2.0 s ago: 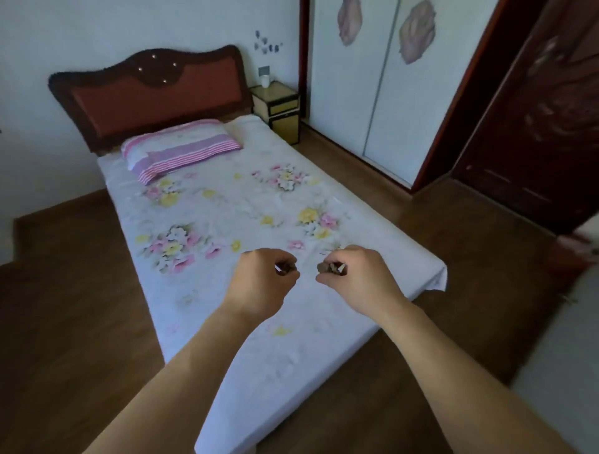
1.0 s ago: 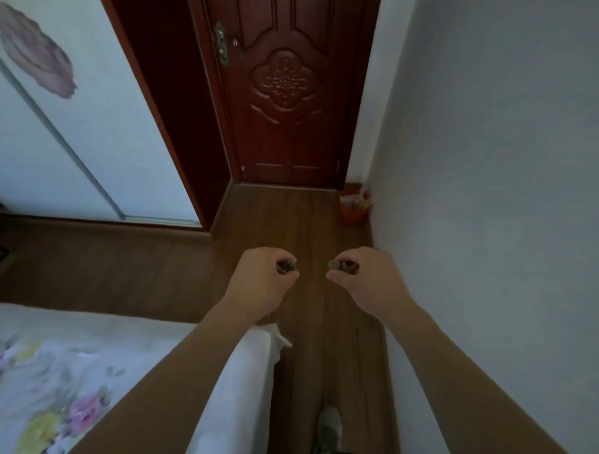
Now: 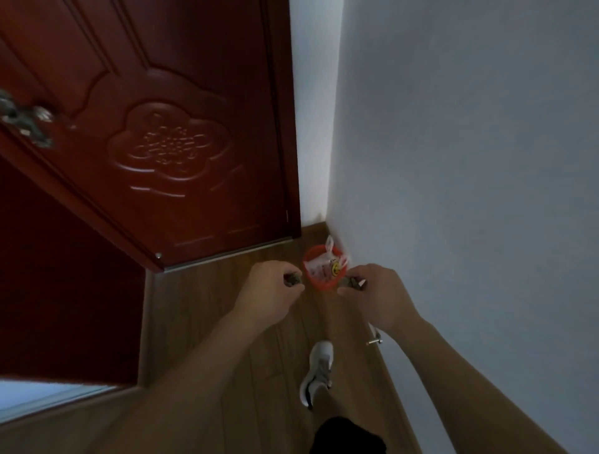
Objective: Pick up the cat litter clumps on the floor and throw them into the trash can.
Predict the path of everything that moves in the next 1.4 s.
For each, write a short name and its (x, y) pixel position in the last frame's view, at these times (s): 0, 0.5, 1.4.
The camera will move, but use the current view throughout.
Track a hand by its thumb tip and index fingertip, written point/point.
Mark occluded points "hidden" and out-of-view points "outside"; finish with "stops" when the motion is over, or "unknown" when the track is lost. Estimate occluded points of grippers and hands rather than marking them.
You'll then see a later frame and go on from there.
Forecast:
gray cat litter clumps: (292, 279) (311, 209) (321, 262)
gray cat litter clumps: (353, 282) (345, 219) (330, 262)
left hand: (303, 283)/(302, 273) (316, 212)/(315, 212) (323, 266)/(326, 259)
right hand: (339, 289)/(340, 281) (336, 218)/(338, 220) (325, 261)/(327, 262)

